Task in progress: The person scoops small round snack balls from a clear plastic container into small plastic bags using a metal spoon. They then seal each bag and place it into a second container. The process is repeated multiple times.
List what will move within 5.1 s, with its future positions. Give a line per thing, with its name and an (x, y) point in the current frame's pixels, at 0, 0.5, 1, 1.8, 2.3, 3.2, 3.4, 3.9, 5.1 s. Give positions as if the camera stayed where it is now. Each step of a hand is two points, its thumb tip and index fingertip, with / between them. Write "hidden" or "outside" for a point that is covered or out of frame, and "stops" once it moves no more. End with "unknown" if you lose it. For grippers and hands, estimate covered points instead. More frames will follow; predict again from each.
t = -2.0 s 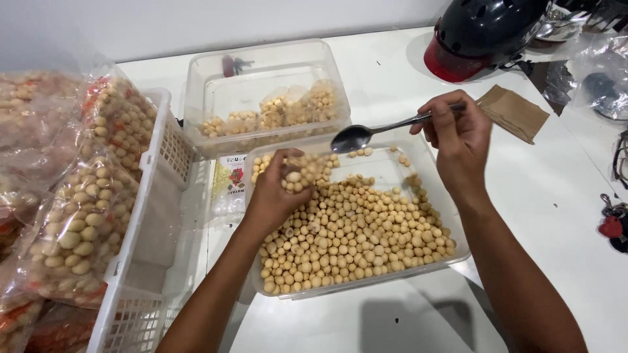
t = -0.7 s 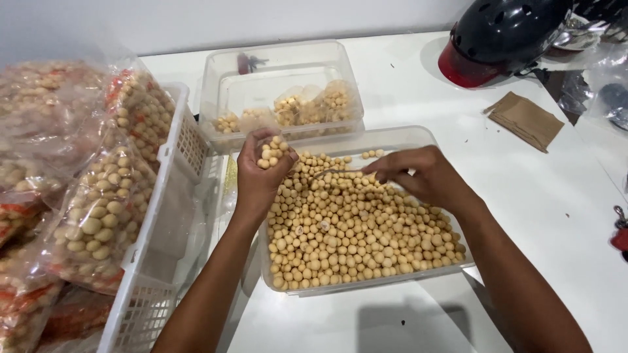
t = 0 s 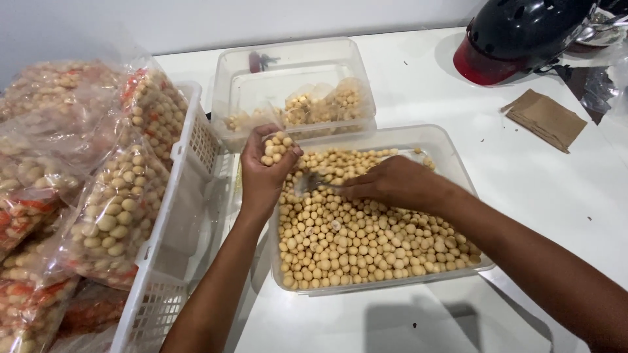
metal spoon: (329, 184) (419, 139) (408, 139) (412, 149) (411, 152) (404, 149) (375, 153) (450, 160) (474, 179)
small plastic bag filled with snack balls: (277, 146) (307, 161) (299, 159) (294, 158) (297, 158) (336, 180) (339, 181) (306, 162) (358, 200)
left hand: (297, 150)/(280, 131) (328, 171)/(316, 149) (321, 169)/(307, 148) (311, 161)/(298, 142) (314, 162)/(301, 143) (333, 204)/(335, 169) (340, 201)/(339, 166) (326, 172)/(313, 150) (365, 191)/(381, 179)
right hand: (364, 193)/(350, 198) (452, 132)/(442, 134) (444, 123)/(428, 129) (437, 126)/(423, 135) (436, 127)/(424, 136) (442, 117)/(426, 126) (424, 133)/(404, 138) (462, 140)/(455, 156) (372, 192)/(370, 146)

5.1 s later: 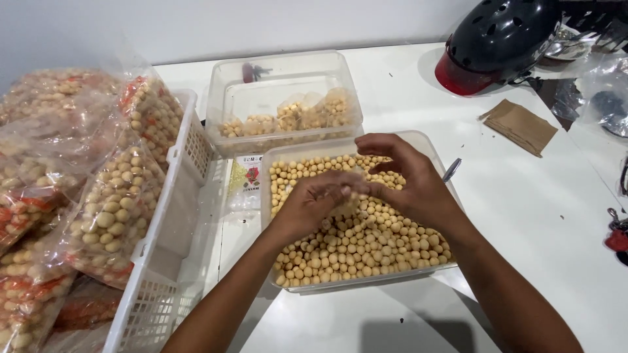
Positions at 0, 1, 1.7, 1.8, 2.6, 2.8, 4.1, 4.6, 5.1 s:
small plastic bag filled with snack balls: (344, 199) (344, 195) (349, 190) (349, 190) (348, 186) (345, 182) (365, 193) (257, 73) (230, 123)
left hand: (351, 191)/(365, 180) (348, 186)/(344, 179) (340, 172)/(345, 165) (338, 171)/(345, 163) (352, 202)/(350, 188) (350, 191)/(337, 189) (317, 167)/(307, 176) (343, 202)/(329, 210) (324, 221)/(324, 216)
right hand: (357, 191)/(355, 149) (347, 184)/(348, 179) (359, 171)/(356, 164) (357, 172)/(352, 165) (362, 179)/(362, 182) (356, 184)/(356, 174) (375, 175)/(363, 169) (250, 56)/(253, 71) (202, 101)/(222, 116)

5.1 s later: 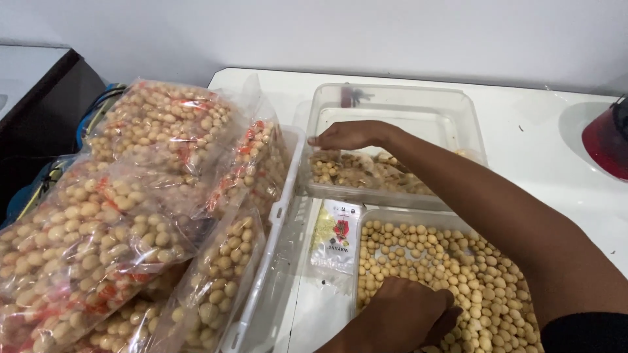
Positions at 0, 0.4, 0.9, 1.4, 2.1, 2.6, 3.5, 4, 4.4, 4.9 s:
left hand: (431, 328)/(431, 319) (437, 326)/(436, 315) (450, 311)/(432, 314) (449, 311)/(433, 311) (445, 310)/(432, 314) (449, 309)/(428, 311) (424, 324)/(433, 315) (452, 309)/(432, 307) (459, 306)/(444, 323) (346, 299)/(334, 284)
right hand: (308, 140)/(317, 148) (360, 136)/(342, 144) (366, 174)/(362, 170) (365, 140)/(378, 148) (359, 128)/(360, 144) (377, 152)/(382, 155) (332, 149)/(335, 161) (355, 141)/(347, 108) (583, 303)/(564, 229) outside

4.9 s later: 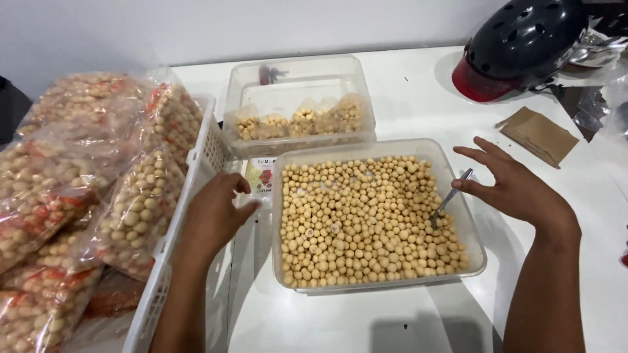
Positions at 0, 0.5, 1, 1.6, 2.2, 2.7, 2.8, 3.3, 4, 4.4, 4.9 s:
small clear plastic bag: hidden (260, 190) (346, 176) (354, 169) (356, 195) (368, 181) (367, 182) (365, 190) (372, 196) (365, 190) (369, 179)
left hand: (258, 204)/(248, 196) (249, 188)/(250, 184) (337, 151)/(346, 141) (365, 165)/(363, 167) (372, 201)/(360, 193) (374, 207)/(385, 180) (371, 190)/(384, 187) (361, 198)/(374, 186) (362, 214)/(377, 175) (356, 210)/(373, 171) (341, 186)/(354, 170)
right hand: (454, 185)/(454, 151) (454, 181)/(454, 143) (385, 188)/(385, 134) (373, 182)/(376, 142) (371, 197)/(359, 184) (383, 177)/(381, 177) (384, 178)/(383, 178) (384, 192)/(369, 189) (374, 193)/(373, 207) (373, 198)/(369, 189) (377, 203)/(374, 165)

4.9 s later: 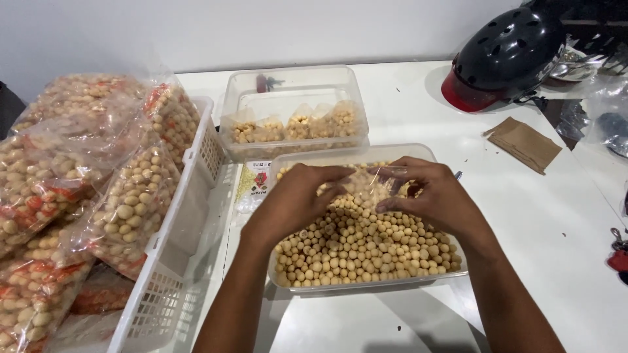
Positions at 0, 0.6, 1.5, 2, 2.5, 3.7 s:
metal spoon: (457, 176) (457, 176) (438, 191) (417, 160) (413, 175) (383, 165)
small clear plastic bag: (367, 184) (365, 200) (320, 174) (322, 178) (323, 181) (332, 187)
left hand: (339, 191)/(352, 175) (356, 221)/(370, 159) (329, 183)/(329, 168) (331, 189)/(330, 172) (331, 191)/(330, 175) (336, 209)/(339, 180)
right hand: (376, 208)/(372, 170) (355, 207)/(355, 177) (433, 180)/(440, 173) (437, 140)/(432, 143) (426, 148)/(423, 157) (408, 150)/(404, 148)

